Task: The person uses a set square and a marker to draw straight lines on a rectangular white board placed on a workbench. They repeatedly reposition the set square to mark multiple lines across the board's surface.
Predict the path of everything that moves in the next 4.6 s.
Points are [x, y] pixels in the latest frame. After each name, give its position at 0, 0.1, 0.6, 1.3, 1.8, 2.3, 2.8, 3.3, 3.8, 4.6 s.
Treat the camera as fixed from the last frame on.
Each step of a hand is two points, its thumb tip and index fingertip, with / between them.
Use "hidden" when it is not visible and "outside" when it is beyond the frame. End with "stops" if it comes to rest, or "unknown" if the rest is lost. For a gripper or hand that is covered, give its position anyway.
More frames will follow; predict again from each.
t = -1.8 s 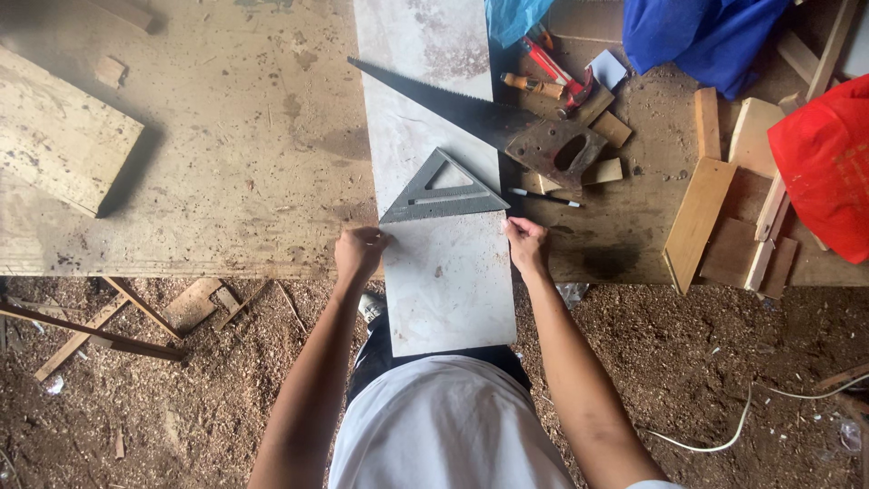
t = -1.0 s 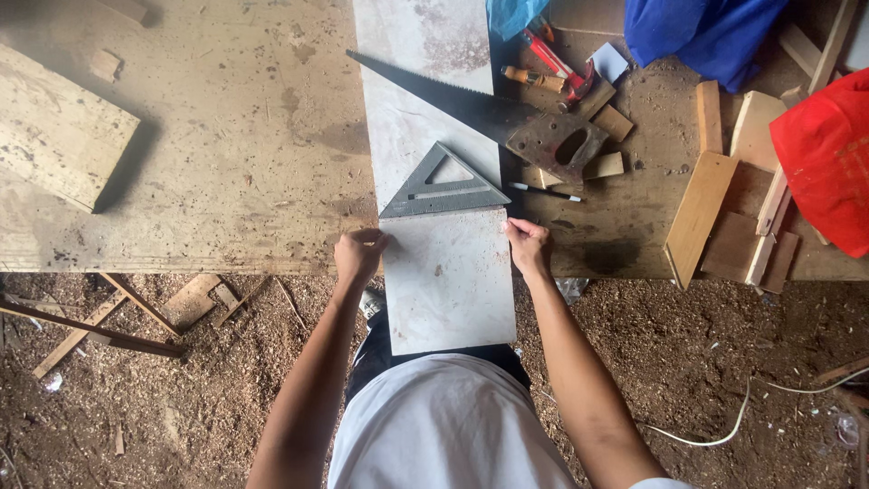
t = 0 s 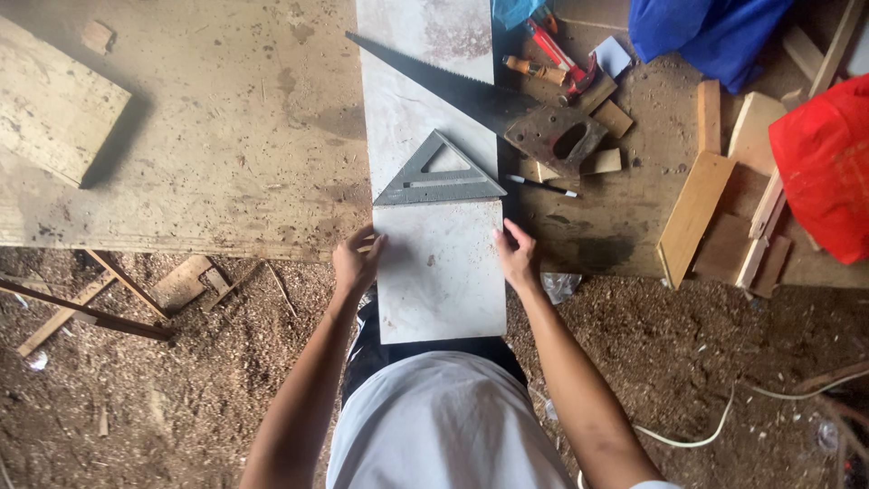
grey triangular set square: [439, 177] [439, 177] [439, 177] [439, 177] [439, 177] [439, 177] [439, 177] [439, 177] [421, 180] [428, 187]
left hand: [383, 238]/[378, 228] [390, 251]/[371, 231] [419, 343]/[367, 271] [415, 353]/[370, 289] [407, 356]/[361, 293] [401, 350]/[361, 293] [402, 344]/[371, 293] [360, 251]/[345, 238] [390, 190]/[373, 167] [393, 191]/[386, 181]
right hand: [495, 233]/[505, 221] [487, 248]/[508, 220] [450, 357]/[496, 282] [454, 349]/[486, 295] [454, 352]/[492, 295] [457, 347]/[497, 291] [455, 342]/[496, 287] [484, 246]/[492, 226] [470, 187]/[471, 181] [471, 191]/[471, 182]

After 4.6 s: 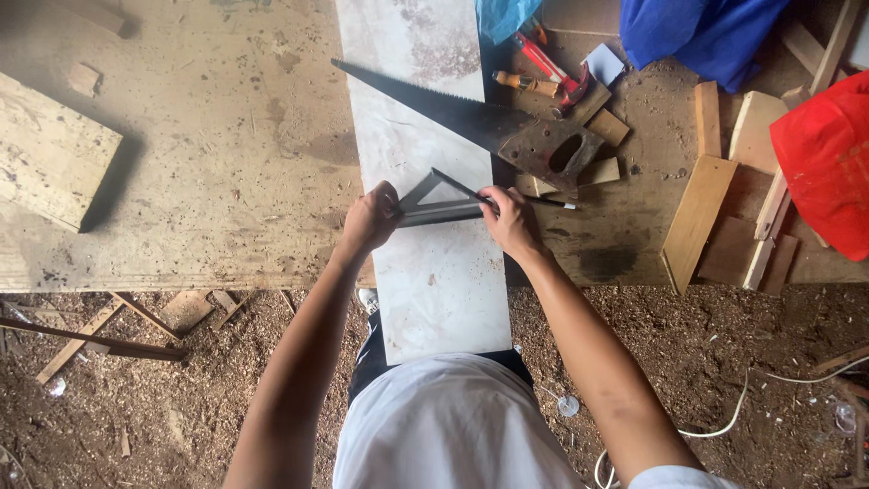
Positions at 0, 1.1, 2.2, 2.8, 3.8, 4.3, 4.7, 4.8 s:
grey triangular set square: [437, 205] [446, 226] [444, 223] [439, 222] [445, 220] stops
left hand: [401, 211]/[393, 202] [413, 224]/[415, 226] [413, 222]/[417, 221] [350, 225]/[371, 212] [406, 227]/[410, 220] stops
right hand: [483, 205]/[482, 196] [510, 220]/[499, 208] [505, 224]/[500, 204] stops

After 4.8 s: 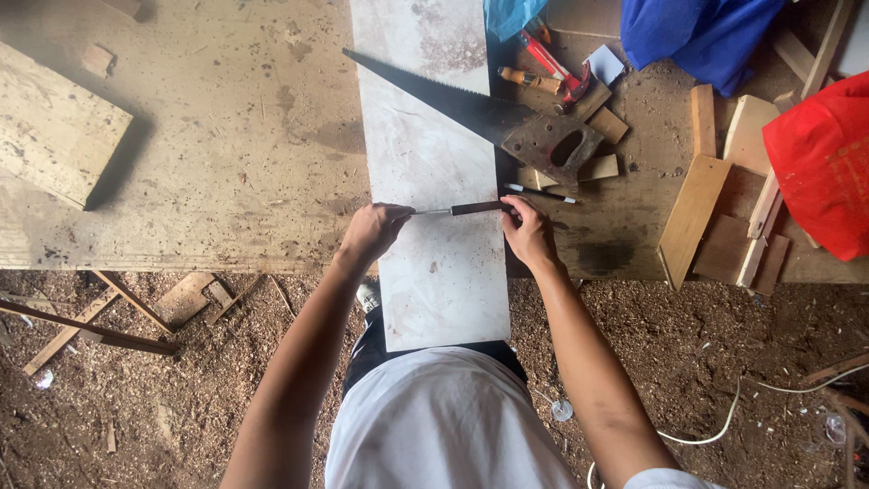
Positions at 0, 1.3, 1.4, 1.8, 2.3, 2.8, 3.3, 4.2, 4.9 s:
left hand: [410, 210]/[413, 212] [404, 207]/[407, 206] [405, 205]/[401, 195] [397, 241]/[377, 246] [406, 245]/[375, 224] [405, 245]/[374, 236] [408, 250]/[387, 242] [497, 260]/[494, 219] [517, 294]/[529, 265]
right hand: [504, 216]/[504, 199] [476, 205]/[476, 196] stops

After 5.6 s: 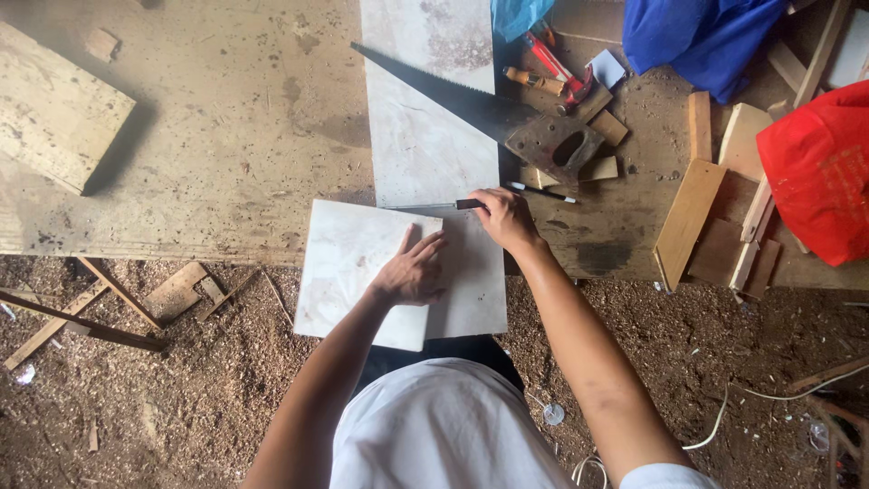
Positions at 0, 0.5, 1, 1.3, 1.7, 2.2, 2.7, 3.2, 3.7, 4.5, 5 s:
grey triangular set square: [448, 205] [449, 204] [447, 205] [447, 205] [452, 197] [452, 196] [455, 195] [455, 196] [456, 195] [445, 188] [449, 180]
small square white board: [369, 274] [309, 259] [282, 252] [290, 252] [290, 252] [290, 252] [290, 252] [290, 252] [290, 252] [295, 262] [303, 267]
left hand: [440, 294]/[433, 279] [378, 268]/[376, 231] [358, 237]/[350, 205] [406, 219]/[402, 193] [433, 202]/[441, 194] [428, 198]/[434, 192] [430, 195]/[433, 187] [431, 197]/[417, 193] [431, 196]/[431, 190] [273, 246]/[232, 241] [259, 257]/[233, 277]
right hand: [477, 207]/[473, 197] [477, 206]/[473, 197] [477, 205]/[473, 199] [478, 207]/[472, 195] [505, 204]/[500, 178] [517, 208]/[514, 195] [511, 206]/[510, 192] [510, 203]/[510, 194] [510, 203]/[511, 195] [505, 195]/[509, 197] [502, 196]/[511, 201]

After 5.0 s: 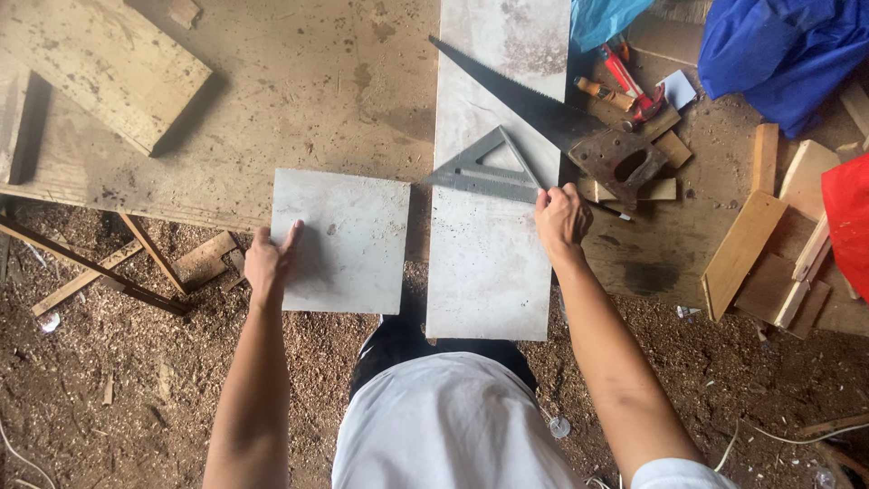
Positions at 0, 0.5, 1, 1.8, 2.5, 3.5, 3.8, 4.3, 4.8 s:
grey triangular set square: [492, 171] [497, 157] [528, 149] stops
small square white board: [339, 242] [410, 255] [505, 257] [514, 257] [507, 259] [511, 262] [524, 262] [512, 249] [505, 254]
left hand: [301, 226]/[274, 243] [359, 239]/[361, 257] [465, 245]/[441, 263] [477, 244]/[452, 268] [472, 248]/[451, 273] [472, 263]/[443, 244] [500, 339]/[468, 269] [474, 326]/[449, 275] [468, 322]/[444, 295]
right hand: [542, 193]/[550, 198] [525, 198]/[527, 199] [562, 235]/[575, 214] [568, 234]/[577, 218] [565, 239]/[570, 230] [563, 247]/[580, 230] [541, 329]/[599, 272] [540, 325]/[577, 287] [534, 325]/[558, 308]

